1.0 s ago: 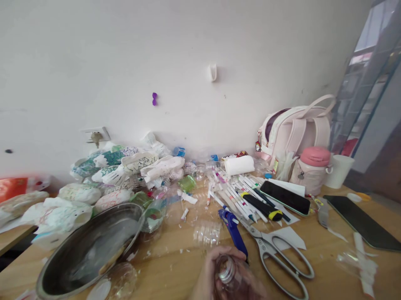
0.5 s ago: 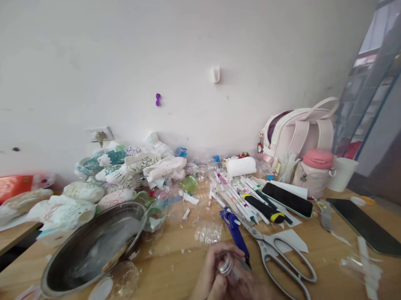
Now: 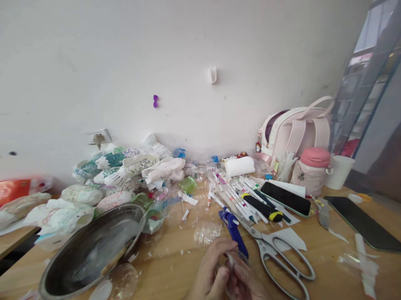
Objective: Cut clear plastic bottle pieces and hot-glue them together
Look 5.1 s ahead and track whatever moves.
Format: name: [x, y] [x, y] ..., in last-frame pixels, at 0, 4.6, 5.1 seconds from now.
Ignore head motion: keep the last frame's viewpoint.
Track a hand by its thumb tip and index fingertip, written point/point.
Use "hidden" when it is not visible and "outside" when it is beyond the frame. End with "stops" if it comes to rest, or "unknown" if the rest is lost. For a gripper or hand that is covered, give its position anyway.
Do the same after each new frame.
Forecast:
clear plastic bottle top piece: [229, 268] [233, 280] [234, 279]
left hand: [223, 270]/[234, 247] outside/[237, 256] outside/[238, 259]
right hand: [233, 266]/[228, 254] [237, 273]/[235, 264] unknown

